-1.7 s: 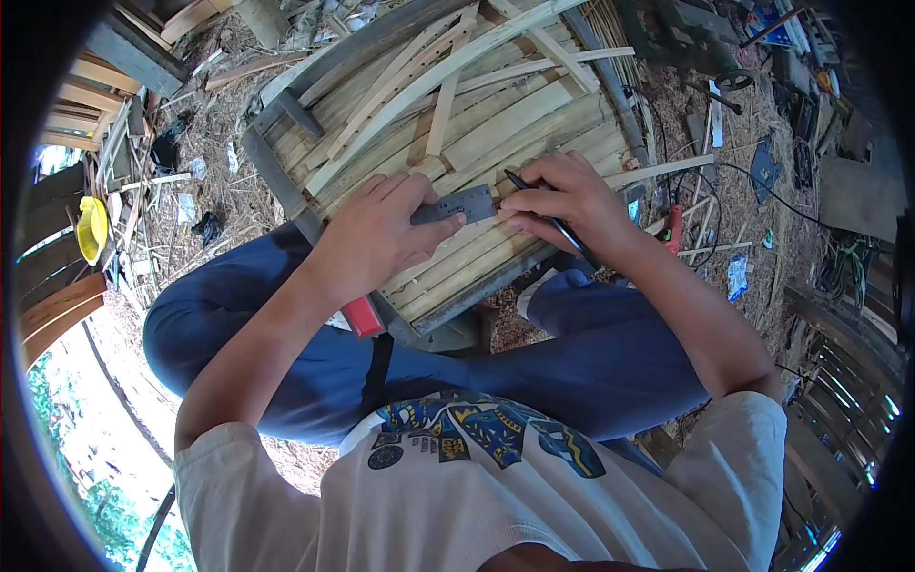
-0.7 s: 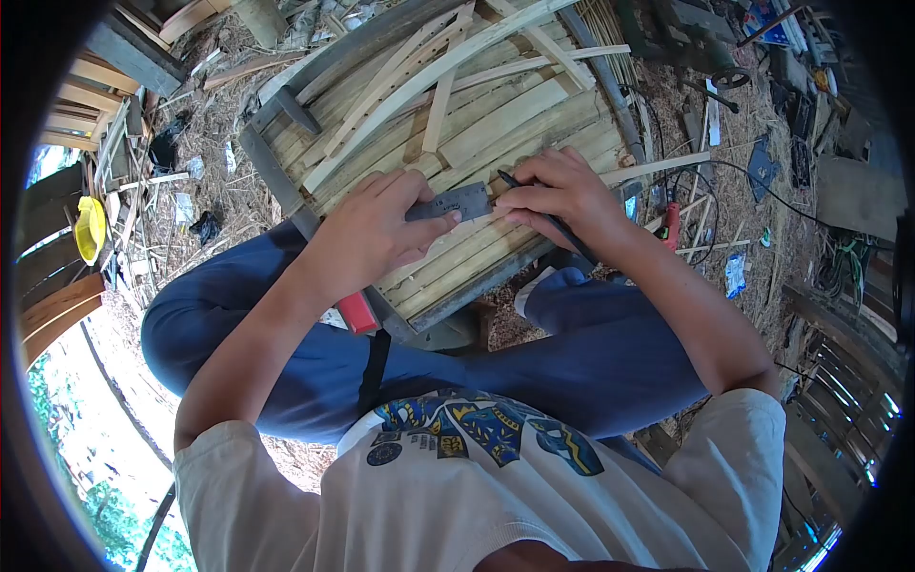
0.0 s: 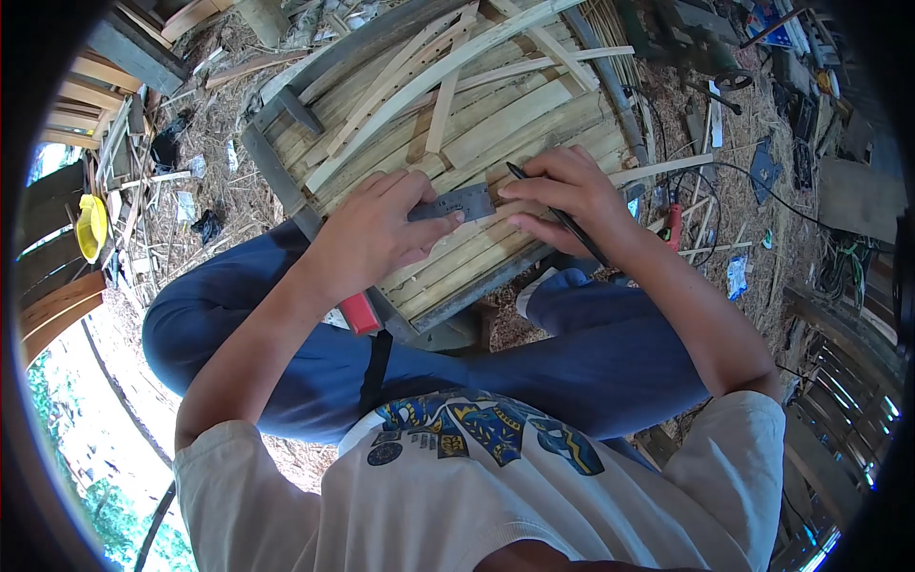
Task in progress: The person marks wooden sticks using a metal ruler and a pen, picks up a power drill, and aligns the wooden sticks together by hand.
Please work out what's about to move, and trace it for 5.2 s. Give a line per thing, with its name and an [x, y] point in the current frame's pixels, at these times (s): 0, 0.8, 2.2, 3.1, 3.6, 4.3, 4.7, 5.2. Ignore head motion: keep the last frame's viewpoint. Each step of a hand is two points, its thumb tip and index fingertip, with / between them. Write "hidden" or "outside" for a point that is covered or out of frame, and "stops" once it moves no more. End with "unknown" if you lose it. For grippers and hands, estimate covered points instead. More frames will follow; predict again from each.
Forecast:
metal square ruler with red handle: [453, 204] [454, 205] [452, 206] [433, 207] [432, 206] [438, 208] [435, 196] [434, 206]
left hand: [421, 247]/[461, 225] [421, 247]/[460, 221] [420, 246]/[458, 225] [398, 246]/[435, 225] [402, 248]/[435, 223] [410, 251]/[446, 223] [406, 245]/[443, 213] [404, 251]/[442, 221]
right hand: [522, 214]/[507, 194] [527, 217]/[527, 201] [517, 224]/[512, 209] stops

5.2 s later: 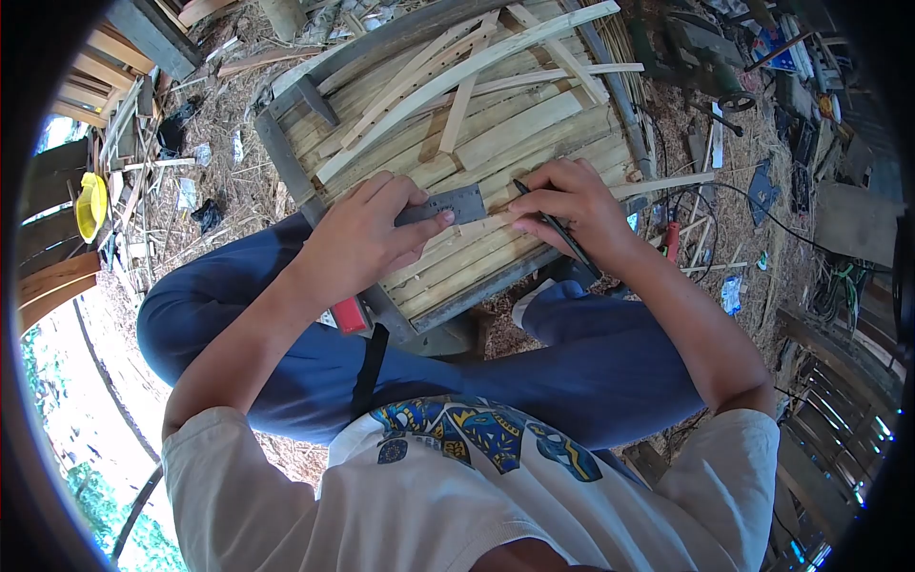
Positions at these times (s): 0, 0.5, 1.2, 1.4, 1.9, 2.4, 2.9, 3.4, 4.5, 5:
thin wooden stick with drilled holes: [628, 189] [629, 189] [630, 190] [630, 190] [634, 186] [636, 186] [635, 190] [646, 188] [643, 194] [627, 190]
left hand: [409, 249]/[450, 221] [414, 250]/[453, 223] [412, 250]/[451, 227] [412, 249]/[452, 228] [411, 244]/[449, 224] [409, 245]/[449, 225] [410, 244]/[448, 225] [402, 251]/[444, 226] [402, 245]/[439, 220] [420, 231]/[454, 211]
right hand: [521, 228]/[516, 211] [520, 229]/[517, 211] [525, 231]/[518, 209] [525, 231]/[519, 209] [532, 220]/[528, 202] [533, 222]/[529, 202] [532, 224]/[527, 203] [541, 225]/[529, 205] [531, 220]/[526, 201] [520, 222]/[513, 203]

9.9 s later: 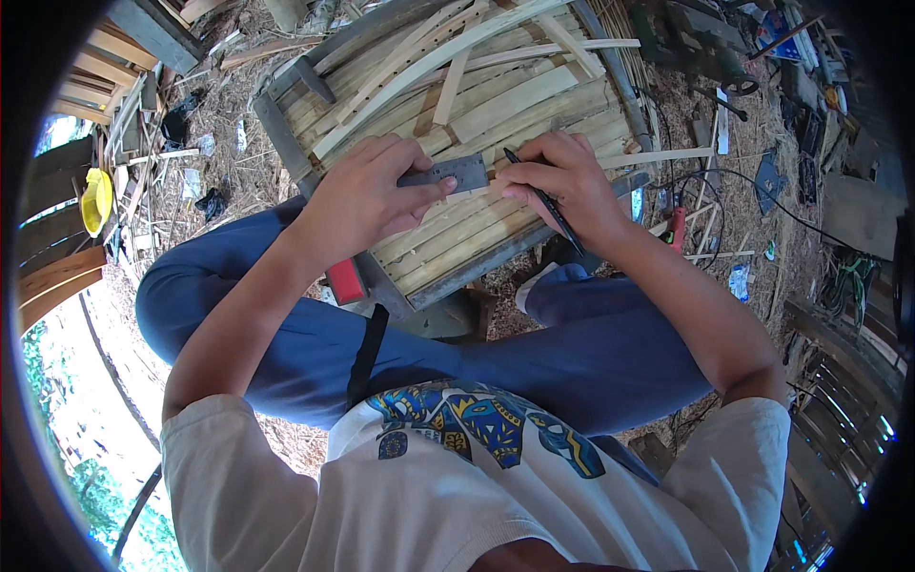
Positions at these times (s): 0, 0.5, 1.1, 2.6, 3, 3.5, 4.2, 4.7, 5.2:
black pen: [545, 200] [545, 200] [546, 200] [563, 195] stops
right hand: [511, 197]/[506, 177] [511, 199]/[506, 177] [512, 199]/[507, 177] [523, 182]/[509, 169] stops

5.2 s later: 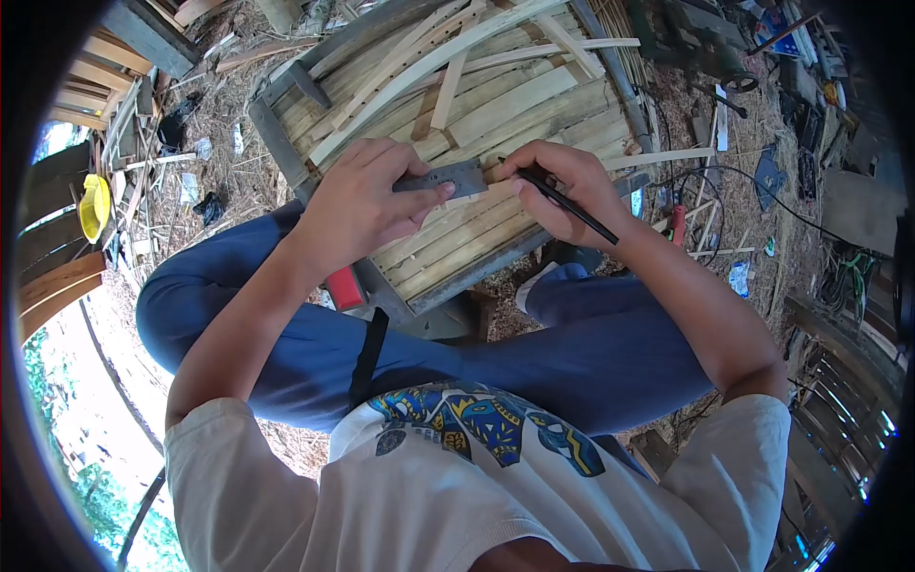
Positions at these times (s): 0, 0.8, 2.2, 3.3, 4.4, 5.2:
right hand: [522, 187]/[506, 172] [521, 187]/[506, 174] [520, 187]/[506, 172] [515, 201]/[530, 189] stops

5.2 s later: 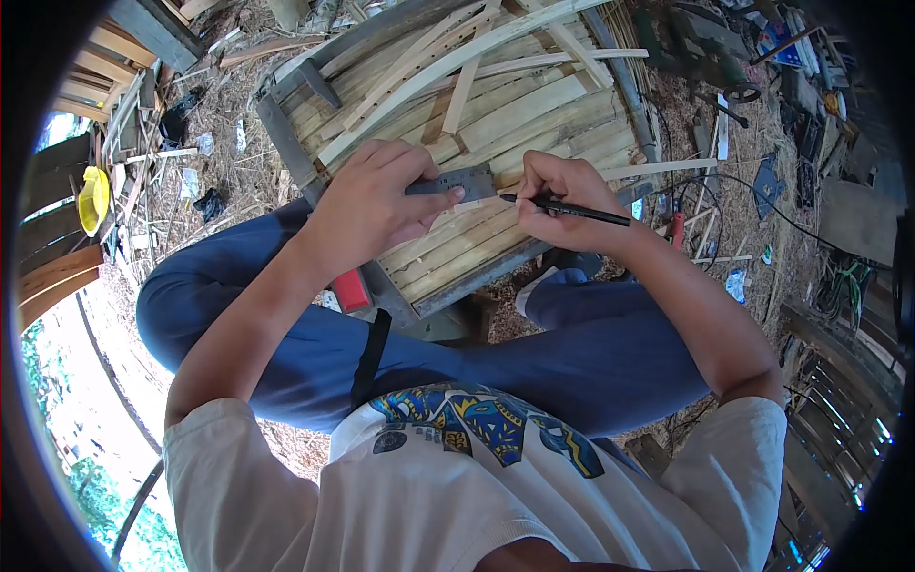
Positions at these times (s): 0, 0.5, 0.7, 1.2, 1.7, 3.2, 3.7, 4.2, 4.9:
metal square ruler with red handle: [453, 183] [453, 184] [453, 183] [453, 183] [454, 183] [446, 174] [466, 181] [466, 168] [466, 179]
left hand: [424, 222]/[458, 198] [424, 222]/[458, 198] [423, 222]/[459, 198] [423, 221]/[457, 199] [424, 221]/[456, 199] [413, 210]/[450, 186] [426, 220]/[468, 193] [428, 210]/[469, 182] [430, 220]/[471, 192]

